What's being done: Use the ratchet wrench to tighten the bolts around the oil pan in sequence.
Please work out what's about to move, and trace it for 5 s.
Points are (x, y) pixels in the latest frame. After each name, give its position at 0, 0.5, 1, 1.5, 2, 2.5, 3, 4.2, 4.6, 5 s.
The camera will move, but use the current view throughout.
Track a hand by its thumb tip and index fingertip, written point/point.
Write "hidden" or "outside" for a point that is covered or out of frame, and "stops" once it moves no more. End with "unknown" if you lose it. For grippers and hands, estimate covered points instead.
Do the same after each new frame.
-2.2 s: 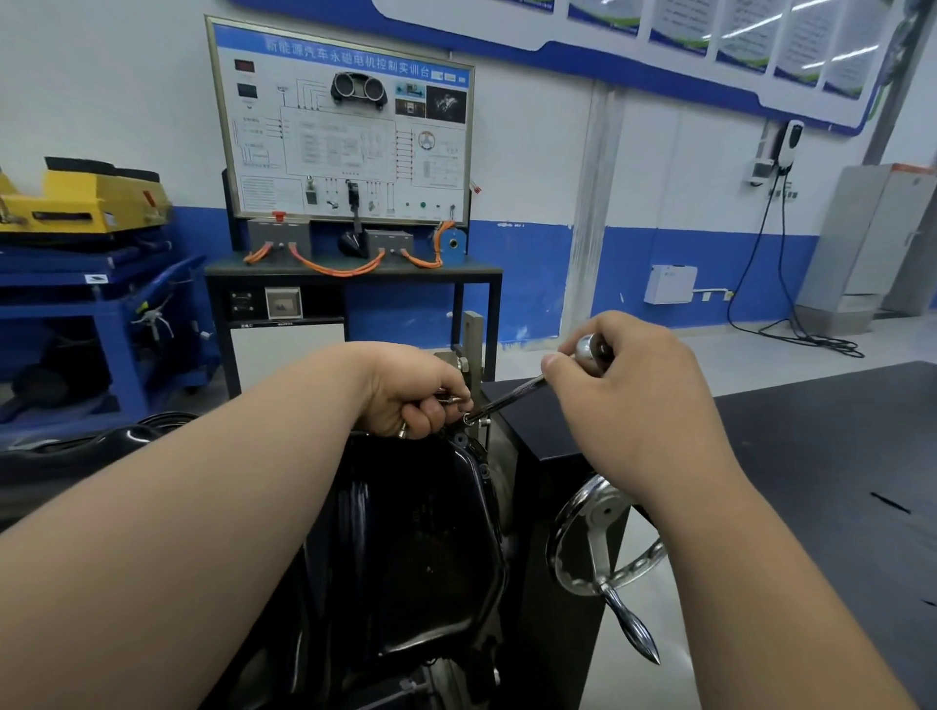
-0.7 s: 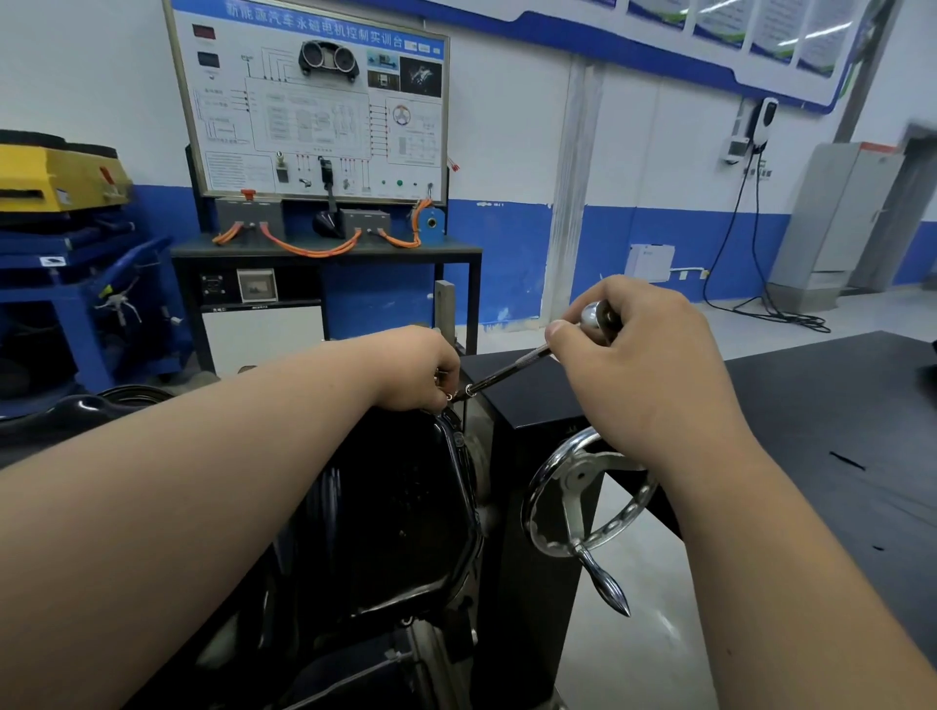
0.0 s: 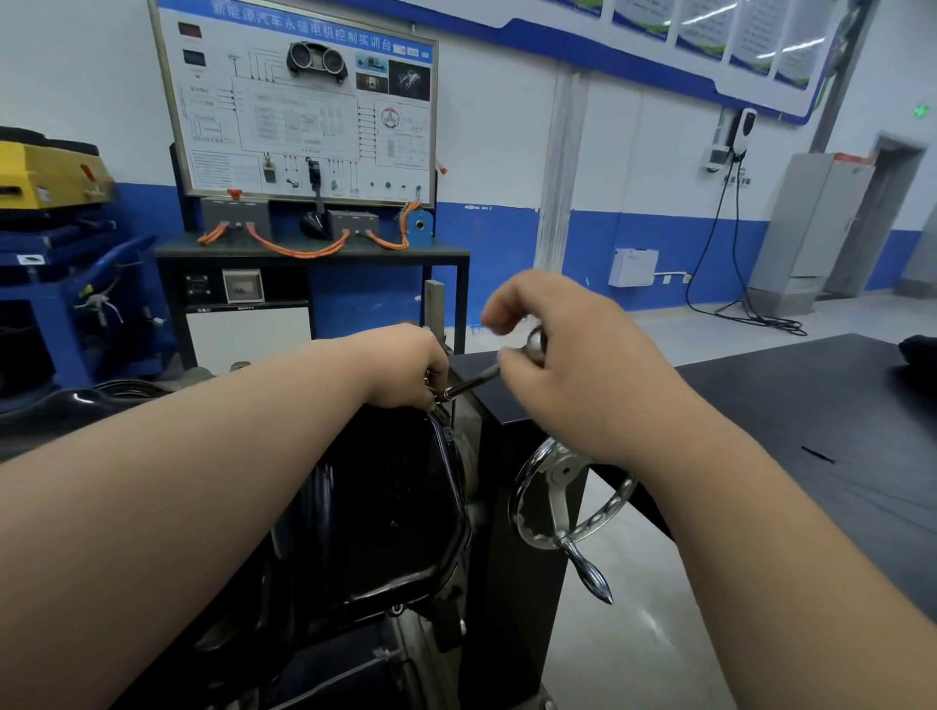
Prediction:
ratchet wrench with red handle and extension bar: (533, 347) (520, 363) (493, 378) (483, 370) (477, 371) (505, 351) (521, 355) (492, 344) (475, 343) (541, 429)
left hand: (436, 401)/(438, 393) (403, 327)/(406, 340) (413, 331)/(405, 363) (431, 381)/(436, 381) (431, 409)/(443, 401) (468, 408)/(441, 392) (458, 405)/(444, 400) (483, 373)/(439, 377) (463, 366)/(435, 369) (472, 361)/(446, 354)
right hand: (503, 344)/(484, 328) (491, 351)/(484, 328) (478, 359)/(474, 351) (471, 349)/(465, 344) (474, 358)/(452, 338) (493, 309)/(501, 330) (516, 358)/(508, 319) (490, 334)/(497, 330) (470, 331)/(494, 330) (465, 324)/(476, 363)

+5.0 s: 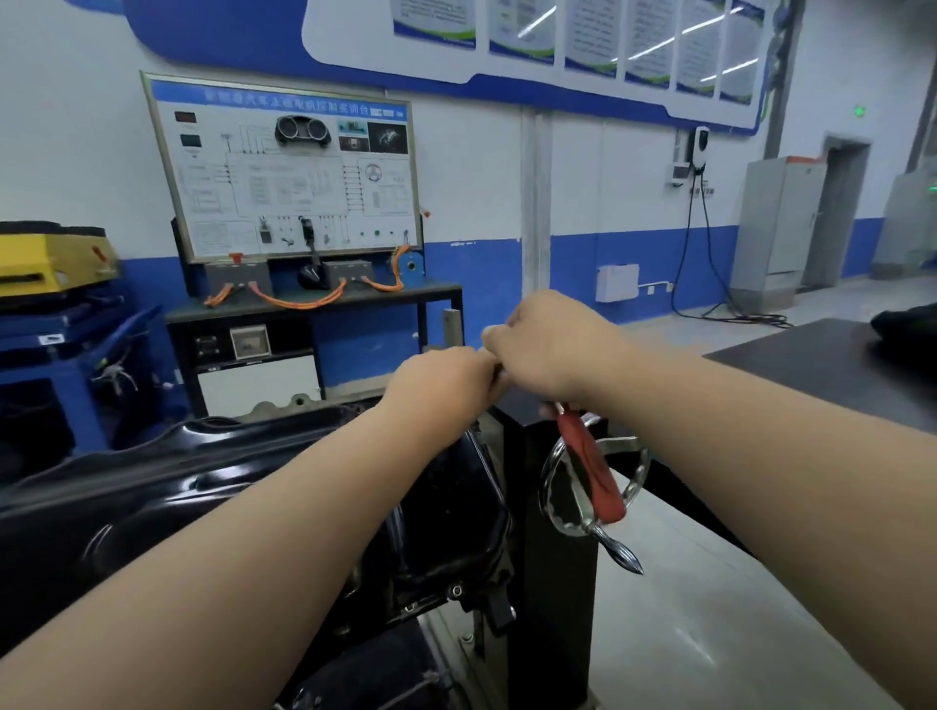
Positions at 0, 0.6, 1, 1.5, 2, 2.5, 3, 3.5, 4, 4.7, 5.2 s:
ratchet wrench with red handle and extension bar: (562, 413) (590, 404) (546, 389) (551, 377) (566, 392) (498, 335) stops
left hand: (496, 368)/(472, 366) (489, 371)/(467, 393) (503, 364)/(483, 387) (493, 363)/(473, 384) (491, 371)/(472, 385) (497, 369)/(480, 387) (493, 368)/(481, 378) (495, 374)/(471, 392) (497, 370)/(478, 381) (497, 370)/(475, 388) (499, 369)/(478, 390)
right hand: (493, 334)/(506, 363) (484, 339)/(511, 360) (487, 343)/(503, 352) (490, 330)/(494, 348) (474, 340)/(490, 354) (499, 329)/(489, 323) (512, 325)/(502, 313) (513, 317)/(498, 316) (519, 315)/(498, 317) (514, 326)/(508, 312) (516, 329)/(498, 309)

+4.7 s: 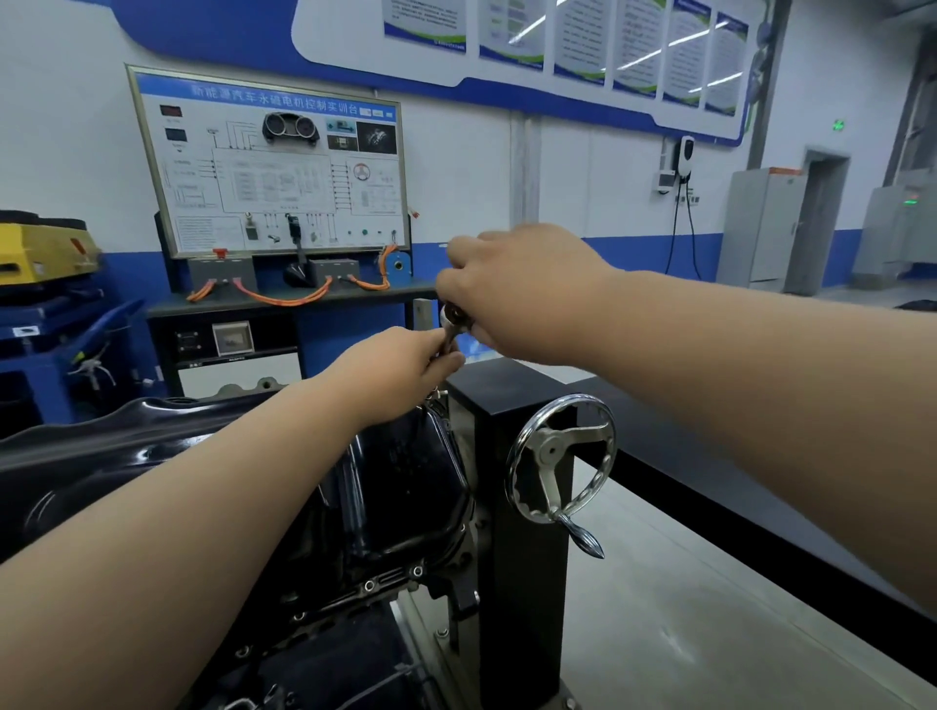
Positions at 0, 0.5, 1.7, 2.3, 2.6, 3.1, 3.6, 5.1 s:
ratchet wrench with red handle and extension bar: (455, 315) (459, 314) (464, 318) (462, 316) (450, 325) (474, 344) (452, 335) (453, 322)
right hand: (468, 305)/(464, 293) (471, 309)/(454, 290) (468, 312)/(505, 311) (449, 322)/(490, 319) (452, 322)/(476, 319) (482, 327)/(482, 315) (475, 302)/(464, 307) (459, 319)/(486, 312)

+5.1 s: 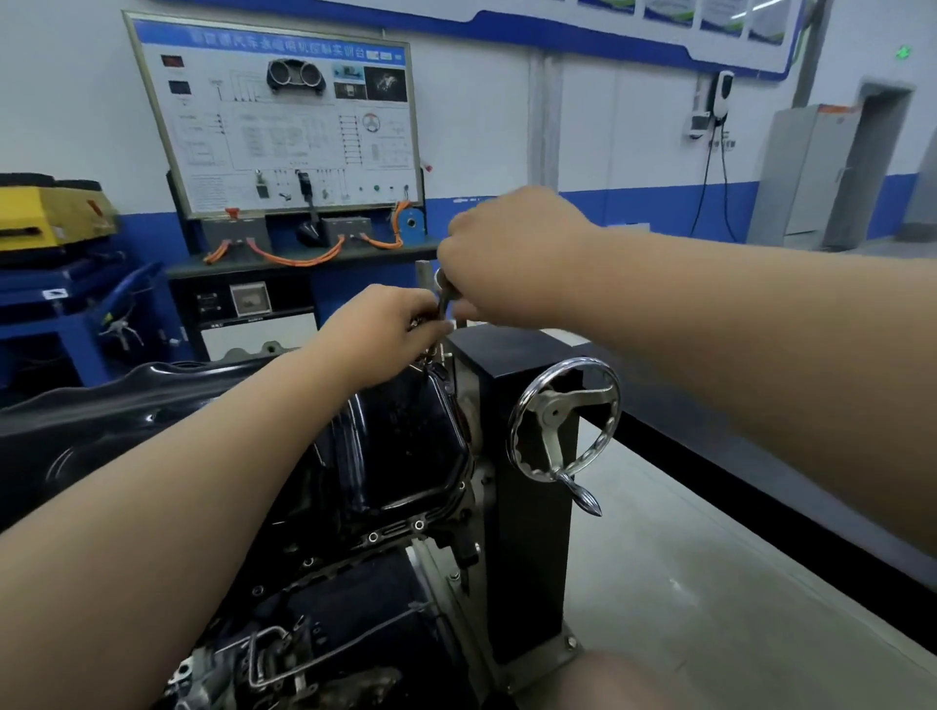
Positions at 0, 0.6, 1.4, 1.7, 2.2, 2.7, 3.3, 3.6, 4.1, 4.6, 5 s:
ratchet wrench with red handle and extension bar: (447, 287) (481, 319) (444, 271) (482, 352) (446, 359) (448, 296) (450, 284) (471, 354) (452, 303) (448, 296) (448, 359)
left hand: (448, 324)/(435, 329) (454, 332)/(430, 352) (446, 322)/(420, 339) (447, 327)/(441, 337) (425, 335)/(420, 348) (447, 323)/(434, 335) (450, 326)/(433, 335) (442, 327)/(431, 350) (448, 328)/(438, 342) (448, 326)/(439, 331) (432, 335)/(425, 354)
right hand: (451, 284)/(478, 277) (437, 305)/(487, 294) (457, 267)/(438, 261) (450, 297)/(490, 309) (431, 295)/(471, 295) (448, 291)/(486, 289) (475, 266)/(446, 263) (453, 303)/(483, 315) (457, 304)/(486, 303) (461, 291)/(475, 286) (421, 308)/(487, 319)

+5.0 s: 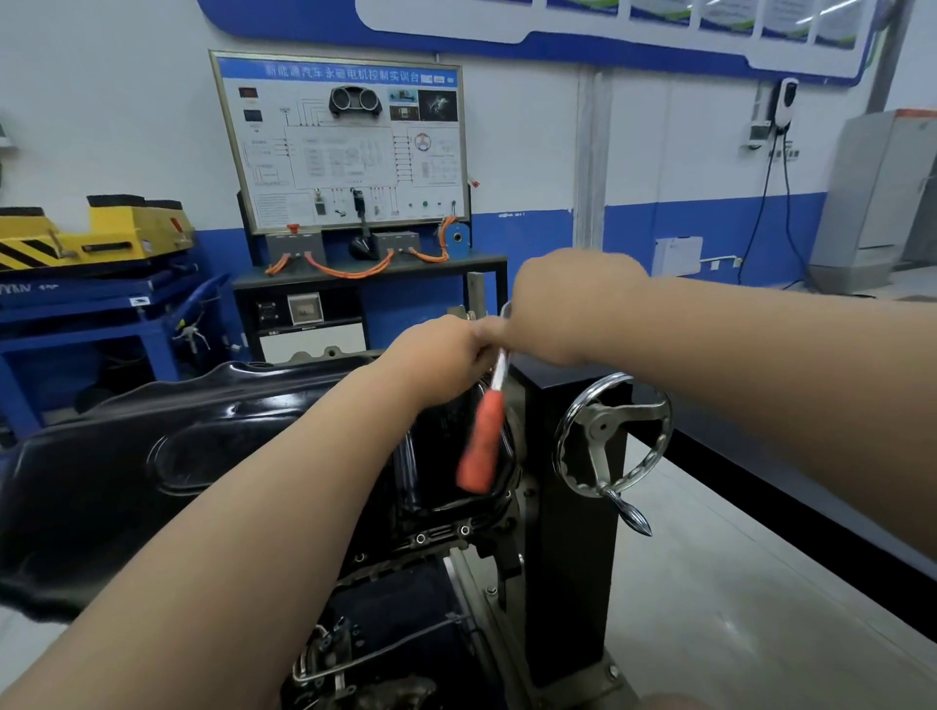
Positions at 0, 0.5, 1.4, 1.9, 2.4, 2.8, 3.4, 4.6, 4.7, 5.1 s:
ratchet wrench with red handle and extension bar: (501, 366) (501, 371) (506, 300) (504, 299) (500, 299) (502, 309) (545, 355) (510, 316) (506, 309) (501, 303)
left hand: (484, 343)/(477, 361) (492, 345)/(478, 365) (506, 332)/(491, 349) (503, 333)/(489, 343) (504, 331)/(494, 340) (506, 335)/(489, 347) (495, 330)/(486, 351) (499, 336)/(486, 351) (506, 335)/(492, 341) (502, 332)/(486, 347)
right hand: (477, 316)/(542, 328) (478, 320)/(539, 336) (507, 295)/(535, 291) (511, 296)/(539, 287) (515, 289)/(534, 289) (520, 292)/(516, 291) (501, 296)/(534, 295) (502, 305)/(534, 306) (521, 291)/(515, 286) (496, 306)/(535, 308)

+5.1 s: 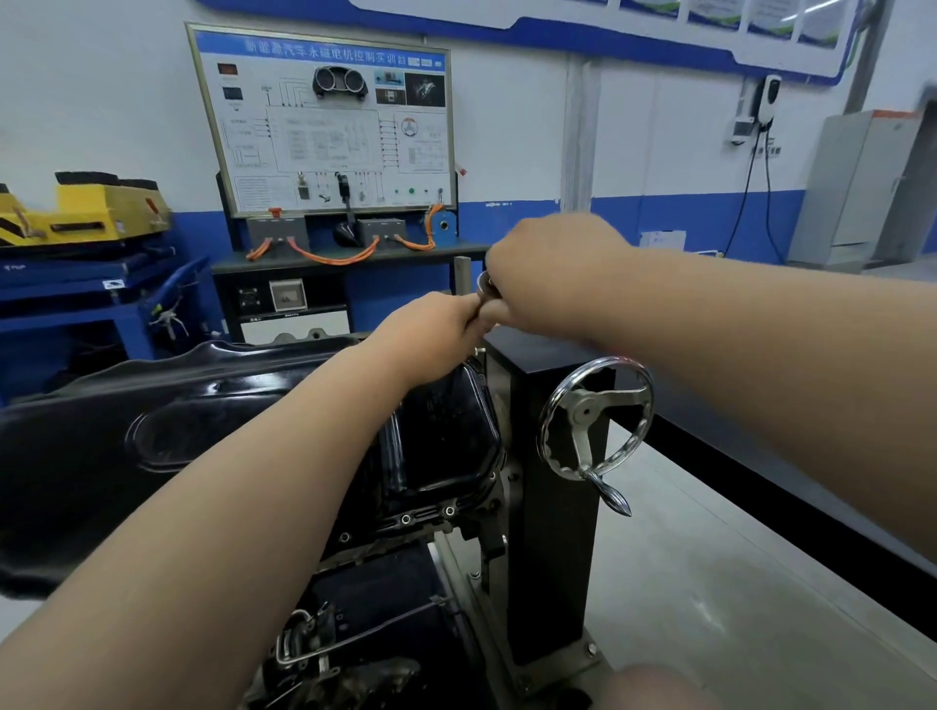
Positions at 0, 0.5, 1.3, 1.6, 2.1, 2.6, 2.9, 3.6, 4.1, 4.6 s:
ratchet wrench with red handle and extension bar: (488, 285) (482, 297) (545, 340) (503, 289) (541, 298) (460, 273) (455, 279) (430, 236) (438, 253) (467, 284)
handful of small metal bolts: hidden hidden hidden hidden (380, 345) (373, 332) (387, 310) (364, 291) (354, 313) (409, 337)
left hand: (488, 315)/(472, 330) (485, 313)/(467, 333) (495, 316)/(499, 334) (493, 320)/(481, 323) (391, 280)/(393, 284) (396, 318)/(412, 306) (402, 289)/(409, 274) (373, 247)/(364, 242) (401, 248)/(407, 259) (419, 333)/(403, 342)
right hand: (483, 287)/(521, 289) (498, 276)/(496, 275) (510, 283)/(534, 286) (508, 278)/(504, 274) (480, 316)/(490, 307) (447, 243)/(457, 252) (447, 245)/(433, 253) (372, 234)/(390, 245) (399, 227)/(400, 232) (467, 247)/(465, 258)

